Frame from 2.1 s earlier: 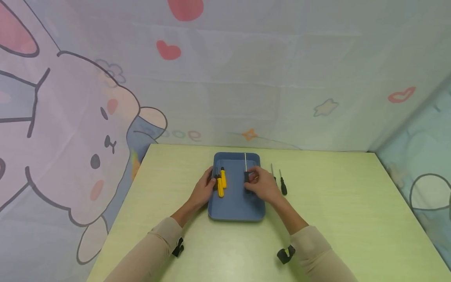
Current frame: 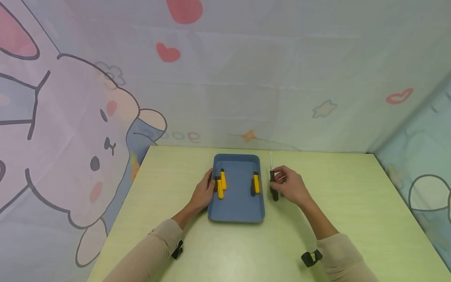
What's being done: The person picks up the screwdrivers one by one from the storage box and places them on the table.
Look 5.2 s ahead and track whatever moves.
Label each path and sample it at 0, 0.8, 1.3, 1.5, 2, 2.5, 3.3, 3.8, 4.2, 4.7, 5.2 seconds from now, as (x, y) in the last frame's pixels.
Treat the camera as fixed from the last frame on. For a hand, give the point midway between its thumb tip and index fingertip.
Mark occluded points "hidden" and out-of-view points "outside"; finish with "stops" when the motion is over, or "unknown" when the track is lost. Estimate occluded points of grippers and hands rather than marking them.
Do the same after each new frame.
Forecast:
black-handled screwdriver: (272, 172) (280, 172) (284, 173) (285, 175) (289, 176) (291, 180) stops
right hand: (267, 175) (274, 175) (278, 175) (279, 176) (284, 177) (285, 181) (286, 183) (286, 183) (286, 183) (280, 176) (264, 173)

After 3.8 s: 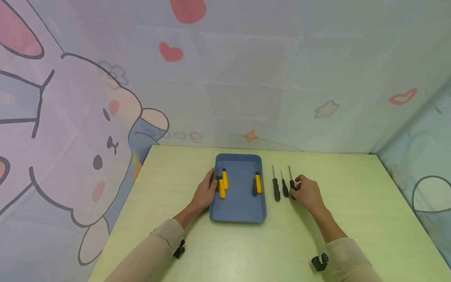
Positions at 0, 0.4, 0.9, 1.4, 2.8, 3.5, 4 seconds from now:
right hand: (288, 183) (288, 183) (282, 176) (266, 173) (241, 172) (234, 171) (229, 171)

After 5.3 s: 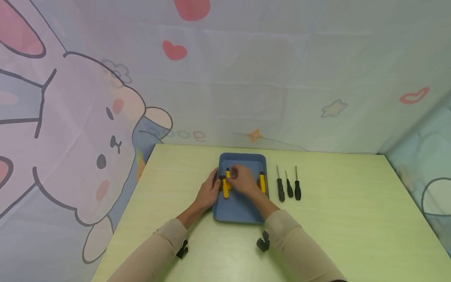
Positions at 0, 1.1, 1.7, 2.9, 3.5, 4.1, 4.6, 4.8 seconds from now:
yellow-handled screwdriver: (228, 173) (230, 176) (231, 177) (237, 175) (238, 174) (242, 174) (250, 173) (252, 173)
right hand: (227, 171) (229, 175) (231, 177) (237, 175) (238, 174) (241, 175) (248, 174) (250, 174)

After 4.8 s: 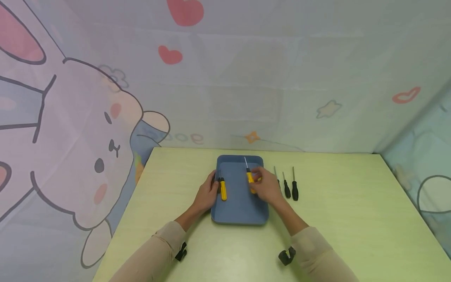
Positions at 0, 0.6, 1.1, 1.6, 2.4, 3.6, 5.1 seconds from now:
yellow-handled screwdriver: (249, 175) (255, 172) (260, 171) (265, 169) (274, 165) (288, 169) (304, 175)
right hand: (248, 176) (255, 173) (261, 170) (265, 169) (271, 166) (284, 170) (299, 176)

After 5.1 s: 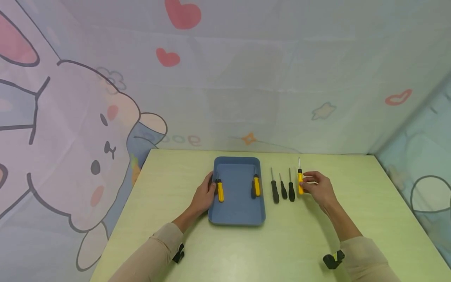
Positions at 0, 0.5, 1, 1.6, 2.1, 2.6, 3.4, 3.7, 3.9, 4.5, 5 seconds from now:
yellow-handled screwdriver: (300, 175) (301, 179) (300, 182) (298, 184) stops
right hand: (295, 177) (296, 180) (295, 182) (294, 184) (294, 185) (294, 181) (275, 175) (265, 173) (260, 173) (244, 175) (240, 178)

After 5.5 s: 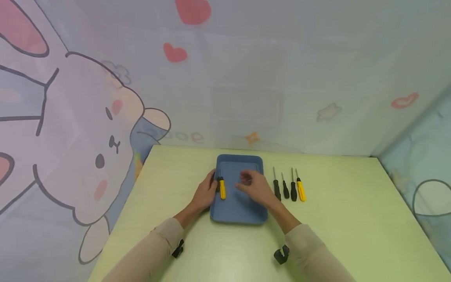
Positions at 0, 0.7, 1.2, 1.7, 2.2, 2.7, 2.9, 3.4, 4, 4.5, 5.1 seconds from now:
right hand: (235, 177) (231, 175) (227, 176) (224, 179) (222, 180) (221, 185) (221, 185) (221, 185) (221, 185) (222, 183) (226, 179)

